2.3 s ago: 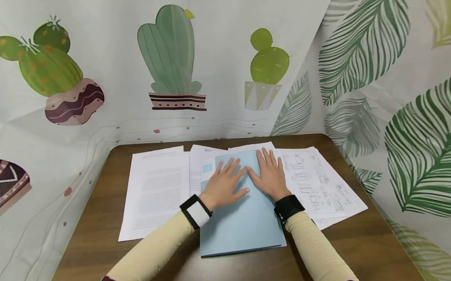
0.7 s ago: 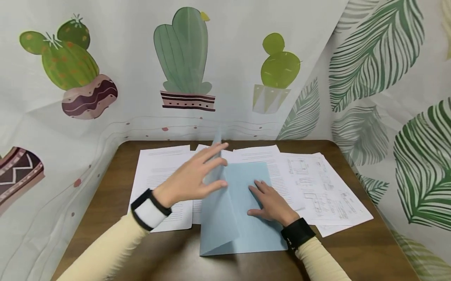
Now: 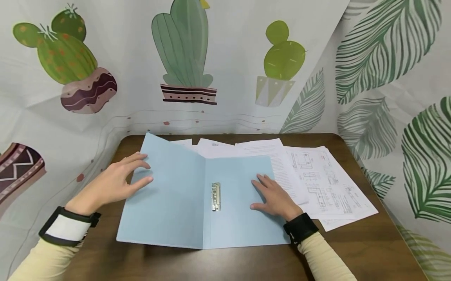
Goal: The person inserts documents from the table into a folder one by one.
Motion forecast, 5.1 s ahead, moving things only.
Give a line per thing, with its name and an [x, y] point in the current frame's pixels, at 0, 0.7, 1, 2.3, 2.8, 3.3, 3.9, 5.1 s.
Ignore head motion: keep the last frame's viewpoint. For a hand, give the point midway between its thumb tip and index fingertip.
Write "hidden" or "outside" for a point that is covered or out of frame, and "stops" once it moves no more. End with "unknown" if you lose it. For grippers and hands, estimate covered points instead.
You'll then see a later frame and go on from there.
left hand: [148, 176] [165, 194] [184, 197] [201, 204] unknown
right hand: [248, 193] [248, 194] [249, 193] [224, 191] [211, 194] [209, 194] [208, 200] [205, 198]

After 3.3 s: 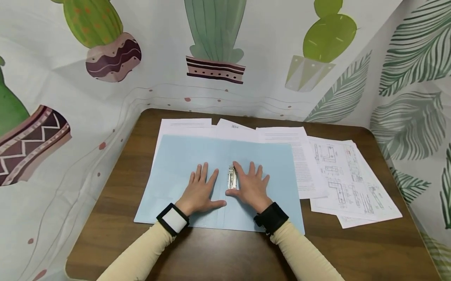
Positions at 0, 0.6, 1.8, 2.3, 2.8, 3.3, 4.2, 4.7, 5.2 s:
right hand: [226, 178] [225, 184] [223, 182] [226, 172] [226, 158] [227, 158] [226, 158] [226, 158] [238, 145]

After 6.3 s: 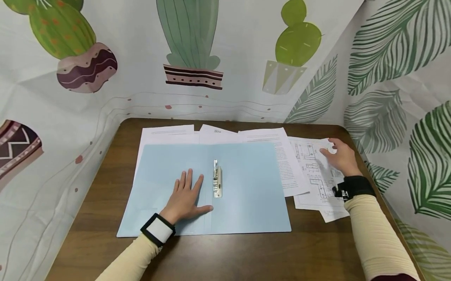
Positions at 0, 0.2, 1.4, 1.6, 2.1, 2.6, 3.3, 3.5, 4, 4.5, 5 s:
technical drawing sheet: [319, 173] [319, 173] [319, 173] [319, 173] [319, 173] [317, 172] [317, 172] [318, 171] [338, 160] [357, 139] [344, 137]
right hand: [322, 144] [329, 151] [329, 164] [329, 164] [329, 164] [334, 160] [339, 167] [340, 166] [365, 147] [393, 126] [378, 126]

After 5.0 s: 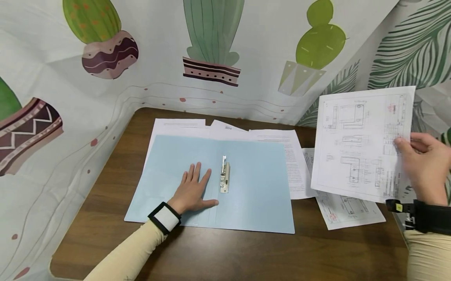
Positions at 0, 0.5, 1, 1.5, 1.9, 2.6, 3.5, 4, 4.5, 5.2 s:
technical drawing sheet: [361, 144] [321, 151] [286, 164] [271, 172] [265, 175] [257, 179] [255, 182] stops
right hand: [397, 136] [349, 143] [311, 152] [292, 159] [284, 163] [277, 167] [275, 170] stops

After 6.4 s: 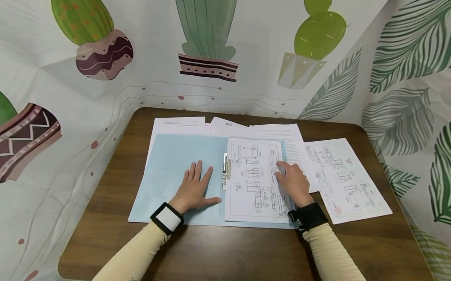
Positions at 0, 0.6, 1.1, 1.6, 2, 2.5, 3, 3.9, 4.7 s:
right hand: [274, 168] [287, 155] [314, 144] [345, 145] [357, 152] [362, 159] [359, 164] [354, 168] [356, 169]

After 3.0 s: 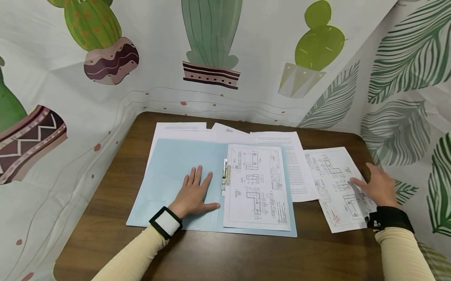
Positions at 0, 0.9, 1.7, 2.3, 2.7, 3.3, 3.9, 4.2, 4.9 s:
technical drawing sheet: [343, 187] [342, 188] [342, 187] [340, 187] [344, 187] [341, 189] [346, 186] [358, 179] [384, 154]
right hand: [358, 172] [353, 177] [355, 177] [355, 176] [362, 176] [367, 182] [374, 177] [389, 167] [426, 149]

